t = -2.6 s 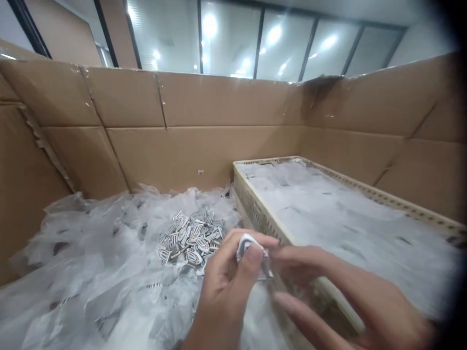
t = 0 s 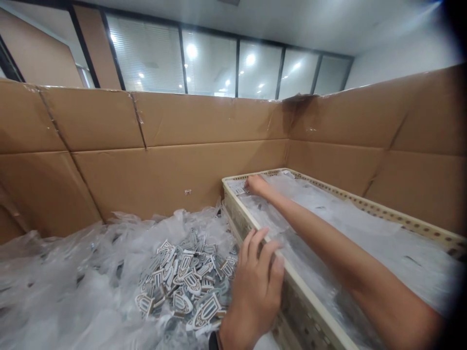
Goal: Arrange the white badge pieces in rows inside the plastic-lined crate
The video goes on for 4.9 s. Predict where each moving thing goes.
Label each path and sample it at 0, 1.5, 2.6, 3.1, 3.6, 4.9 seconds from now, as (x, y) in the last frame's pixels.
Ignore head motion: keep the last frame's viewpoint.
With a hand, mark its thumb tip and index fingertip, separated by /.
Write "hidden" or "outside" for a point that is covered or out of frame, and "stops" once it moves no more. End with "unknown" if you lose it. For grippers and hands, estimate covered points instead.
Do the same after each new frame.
left hand: (276, 259)/(283, 246) (275, 259)/(283, 248) (220, 279)/(221, 257) (220, 272)/(220, 258) (220, 267)/(218, 258) (229, 239)/(229, 214)

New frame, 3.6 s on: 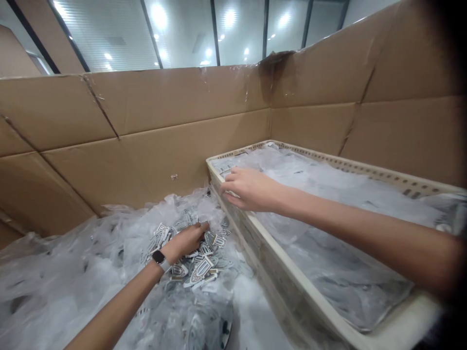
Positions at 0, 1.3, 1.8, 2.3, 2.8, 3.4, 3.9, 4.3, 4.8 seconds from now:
white badge piece: hidden (241, 172) (247, 145) (239, 159) (240, 161) hidden hidden hidden hidden
white badge piece: hidden (200, 213) (197, 212) (180, 219) (186, 220) (173, 216) (158, 220) (126, 224) (127, 231)
left hand: (211, 238)/(210, 232) (205, 210)/(204, 188) (201, 210)/(206, 199) (180, 219)/(188, 206) (186, 220)/(197, 209) (173, 204)/(178, 201) (161, 210)/(166, 201) (122, 211)/(129, 205) (121, 218)/(130, 210)
right hand: (227, 194)/(228, 196) (232, 174)/(226, 168) (243, 147)/(243, 143) (237, 155)/(241, 155) (237, 160)/(240, 159) (197, 170)/(198, 164) unknown

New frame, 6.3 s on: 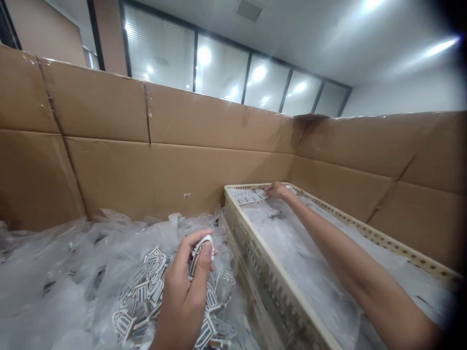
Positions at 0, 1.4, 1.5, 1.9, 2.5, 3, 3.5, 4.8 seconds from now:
white badge piece: (203, 253) (192, 253) (192, 255) (244, 168) (269, 178) (271, 190) (267, 192) (268, 194)
white badge piece: hidden (205, 289) (202, 289) (187, 290) (173, 272) (178, 268) (180, 269) (279, 177)
left hand: (209, 246)/(207, 234) (198, 238)/(223, 260) unknown
right hand: (262, 193)/(265, 193) (190, 269)/(191, 244) (185, 270)/(190, 242) (241, 164)/(245, 161) (268, 175)/(271, 178) (268, 191)/(271, 189) (269, 192)/(272, 191) (282, 179)/(277, 177)

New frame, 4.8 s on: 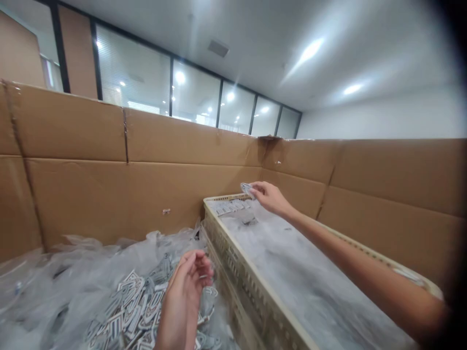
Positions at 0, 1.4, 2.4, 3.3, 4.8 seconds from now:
white badge piece: (247, 189) (248, 201) stops
left hand: (195, 251)/(200, 253) (171, 246)/(173, 252) (181, 245)/(178, 251) (171, 290)/(164, 280) (172, 277)/(174, 262)
right hand: (250, 189)/(246, 188) (252, 200)/(253, 199) (242, 201)/(244, 200) (225, 275)/(225, 275) (236, 261)/(230, 263)

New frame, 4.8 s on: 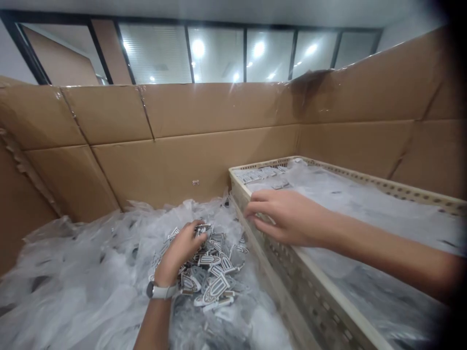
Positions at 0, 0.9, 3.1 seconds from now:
white badge piece: (204, 230) (239, 219) (291, 161)
white badge piece: hidden (225, 238) (196, 224)
left hand: (202, 234)/(205, 223) (227, 231)/(236, 215) (192, 213)/(200, 211)
right hand: (254, 219)/(249, 222) (238, 221)/(238, 219) (288, 160)/(291, 160)

